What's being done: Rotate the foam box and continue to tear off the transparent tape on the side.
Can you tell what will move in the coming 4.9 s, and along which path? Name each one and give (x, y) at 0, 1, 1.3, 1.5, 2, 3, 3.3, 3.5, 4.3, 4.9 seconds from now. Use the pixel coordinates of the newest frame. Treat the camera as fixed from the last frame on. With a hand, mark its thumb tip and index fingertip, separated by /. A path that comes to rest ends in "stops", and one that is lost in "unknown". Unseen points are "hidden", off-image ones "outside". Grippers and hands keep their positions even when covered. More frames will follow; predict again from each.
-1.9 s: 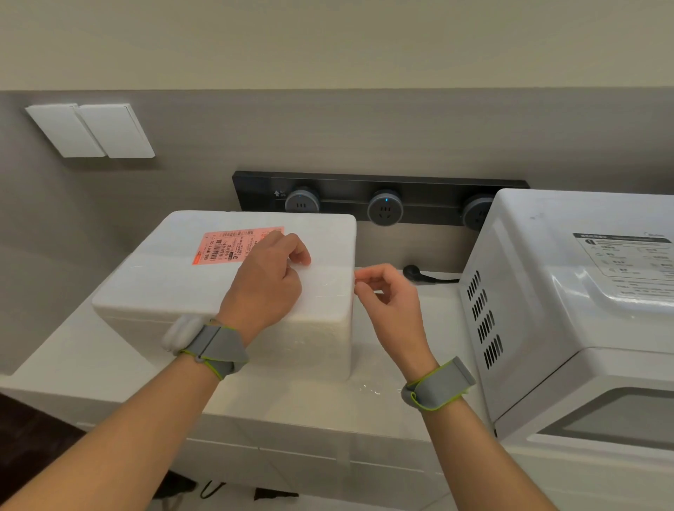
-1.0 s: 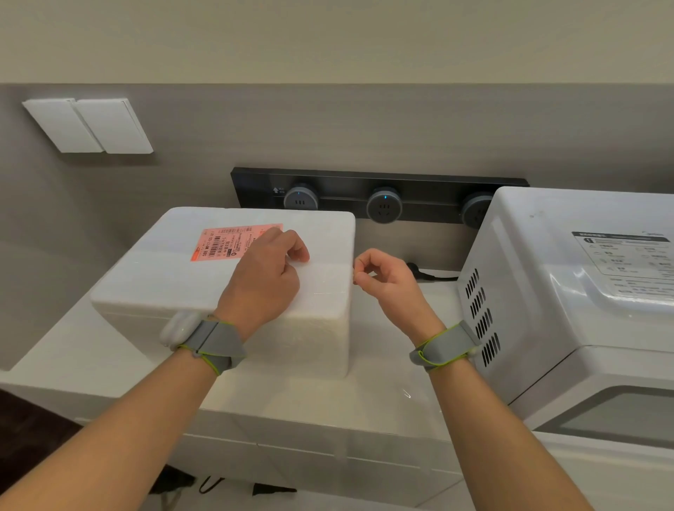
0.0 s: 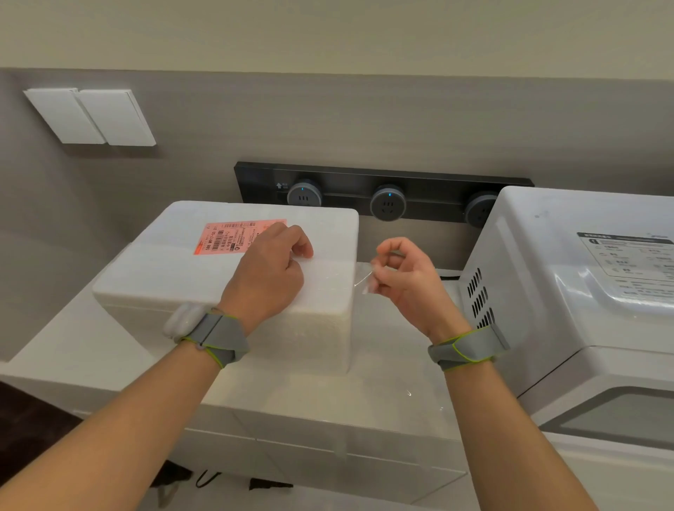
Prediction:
strip of transparent tape: (364, 278) (299, 246) (241, 276) (247, 348) (274, 427) (275, 422) (284, 416) (286, 415) (288, 430) (311, 414)
left hand: (283, 257)/(308, 252) (290, 246)/(309, 250) (260, 304)/(264, 298) (255, 359)/(252, 354) (265, 385)/(286, 365) (274, 392)/(275, 382) (286, 392)/(287, 375) (288, 390)/(287, 375) (278, 408)/(297, 392) (274, 439)/(313, 397)
right hand: (374, 272)/(377, 254) (323, 220)/(321, 195) (300, 262)/(302, 236) (304, 349)/(309, 322) (315, 465)/(304, 440) (304, 447)/(306, 444) (310, 444)/(307, 436) (309, 446)/(306, 437) (311, 445)/(309, 435) (321, 449)/(332, 398)

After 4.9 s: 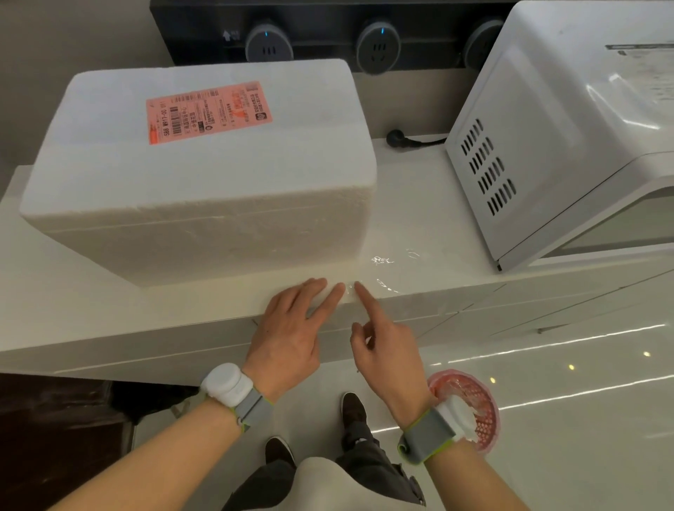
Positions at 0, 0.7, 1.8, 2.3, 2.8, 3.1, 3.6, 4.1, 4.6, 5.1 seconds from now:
strip of transparent tape: (345, 297) (345, 294) (320, 303) stops
left hand: (307, 330)/(334, 284) (299, 339)/(335, 289) (281, 158)/(296, 85) (287, 145)/(300, 106) (282, 141)/(301, 107) (287, 143)/(302, 109) (289, 150)/(304, 113) (291, 148)/(303, 114) stops
right hand: (356, 325)/(357, 279) (369, 320)/(353, 281) (373, 172)/(373, 156) (369, 145)/(366, 88) (356, 132)/(326, 76) (359, 133)/(319, 102) (340, 133)/(328, 118) (328, 138)/(316, 134) (323, 124)/(320, 126) (331, 123)/(335, 128)

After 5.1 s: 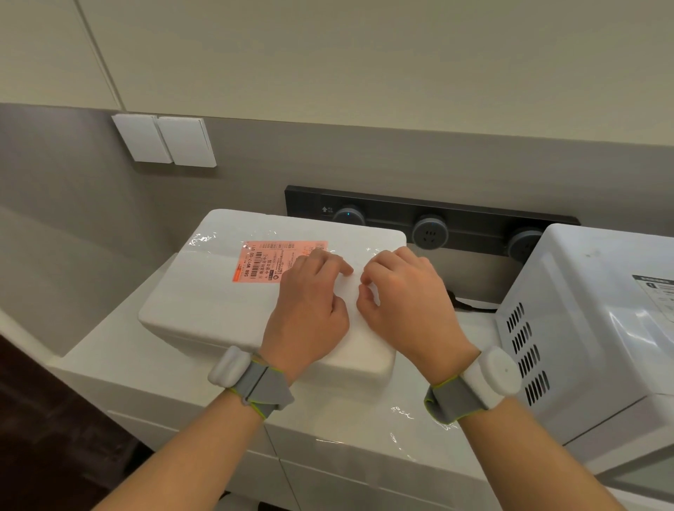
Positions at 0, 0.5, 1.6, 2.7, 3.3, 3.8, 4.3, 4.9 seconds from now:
white foam box with orange label: (277, 292) (277, 291) (279, 290) (247, 289) (180, 275) stops
strip of transparent tape: (382, 277) (382, 277) (382, 277) (382, 277) (382, 277) (225, 244) (235, 241) (318, 259)
left hand: (331, 294)/(348, 272) (330, 294)/(348, 272) (331, 287)/(350, 266) (298, 280)/(315, 261) (228, 255)/(247, 245) stops
right hand: (366, 284)/(370, 287) (366, 283)/(371, 288) (369, 276)/(378, 255) (351, 269)/(364, 239) (279, 254)/(270, 228) (275, 256)/(263, 257) (284, 244)/(278, 247) (368, 259)/(364, 261)

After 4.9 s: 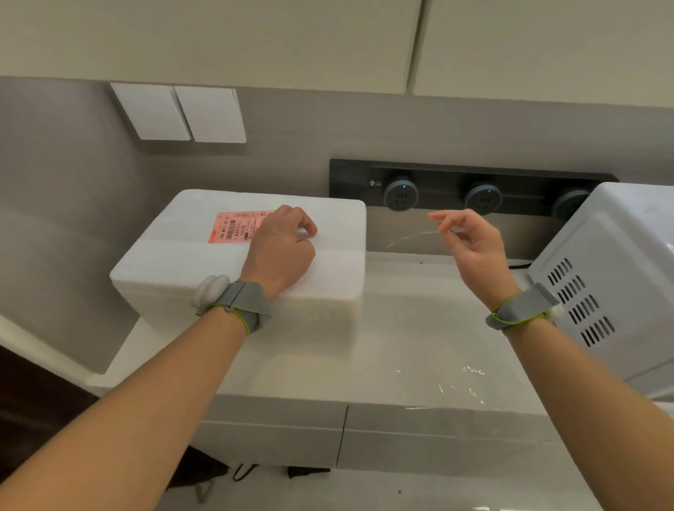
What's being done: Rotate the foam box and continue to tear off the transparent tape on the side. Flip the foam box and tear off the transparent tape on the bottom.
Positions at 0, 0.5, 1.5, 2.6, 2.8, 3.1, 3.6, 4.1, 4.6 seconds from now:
strip of transparent tape: (413, 237) (428, 282) (371, 389) (377, 400) (378, 401) (382, 402) (379, 411) stops
left hand: (294, 241)/(312, 232) (335, 255)/(357, 236) (363, 384)/(362, 375) (353, 424)/(378, 389) (355, 426)/(379, 384) (346, 429)/(386, 379) (363, 379)/(406, 385) (311, 228)/(308, 195) (308, 246)/(304, 207)
right hand: (443, 231)/(440, 234) (443, 260)/(437, 257) (380, 414)/(377, 417) (386, 416)/(381, 422) (387, 418)/(381, 426) (387, 419)/(381, 429) (429, 362)/(428, 377) (388, 248)/(382, 233) (340, 236)/(371, 181)

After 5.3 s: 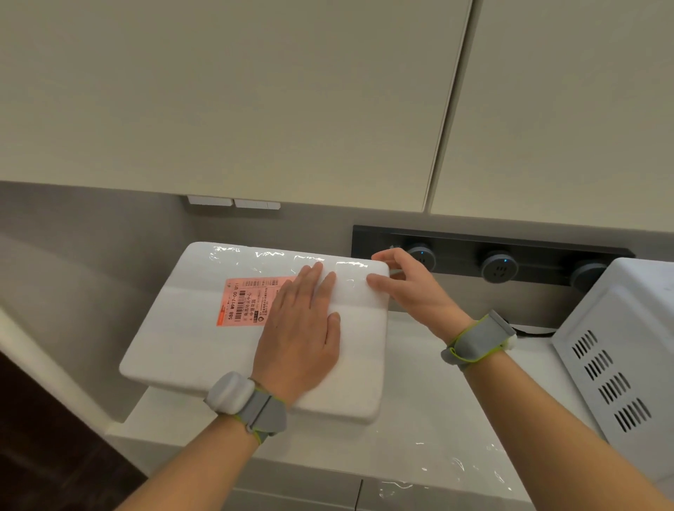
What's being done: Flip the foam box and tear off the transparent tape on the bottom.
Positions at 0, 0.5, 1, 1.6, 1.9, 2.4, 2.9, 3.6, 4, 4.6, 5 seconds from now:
white foam box with orange label: (261, 327) (264, 326) (275, 329) (236, 359) (309, 335) (299, 332) (275, 321) (269, 326) stops
left hand: (330, 311)/(329, 274) (331, 311)/(331, 275) (248, 329)/(201, 307) (175, 308)/(211, 270) (231, 288)/(269, 259) (196, 339)/(224, 298) (171, 335)/(175, 290) (159, 335)/(171, 293) (186, 374)/(174, 350) (197, 354)/(171, 347) (195, 358)/(176, 344)
right hand: (368, 276)/(370, 262) (369, 278)/(364, 271) (369, 276)/(375, 287) (238, 439)/(264, 437) (221, 384)/(230, 378) (366, 341)/(394, 337) (322, 316)/(357, 276) (338, 299)/(317, 282) (271, 311)/(256, 296) (262, 316)/(251, 304) (262, 317)/(251, 305)

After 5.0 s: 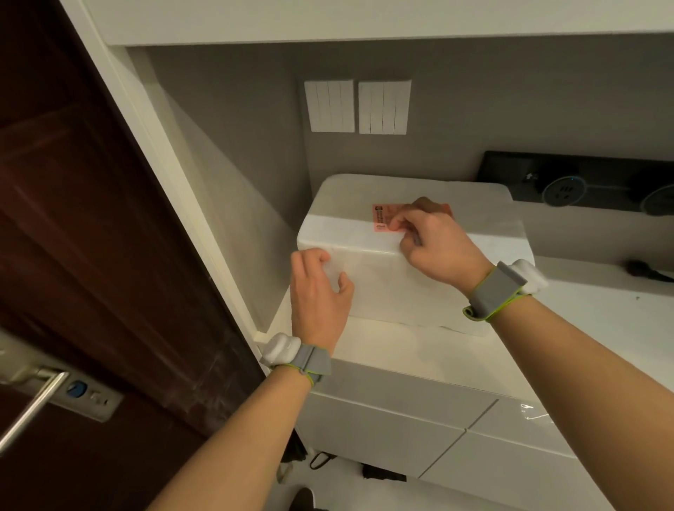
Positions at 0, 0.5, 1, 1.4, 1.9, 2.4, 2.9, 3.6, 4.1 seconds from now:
left hand: (343, 275)/(328, 260) (344, 283)/(331, 272) (336, 280)/(330, 273) (332, 267)/(329, 259) (316, 228)/(331, 211) (317, 235)/(328, 226) (315, 235)/(337, 220) (321, 234)/(335, 230) (326, 231)/(335, 233)
right hand: (410, 238)/(394, 227) (409, 237)/(395, 228) (408, 237)/(394, 228) (410, 235)/(393, 227) (398, 228)/(388, 220) (399, 232)/(386, 218) stops

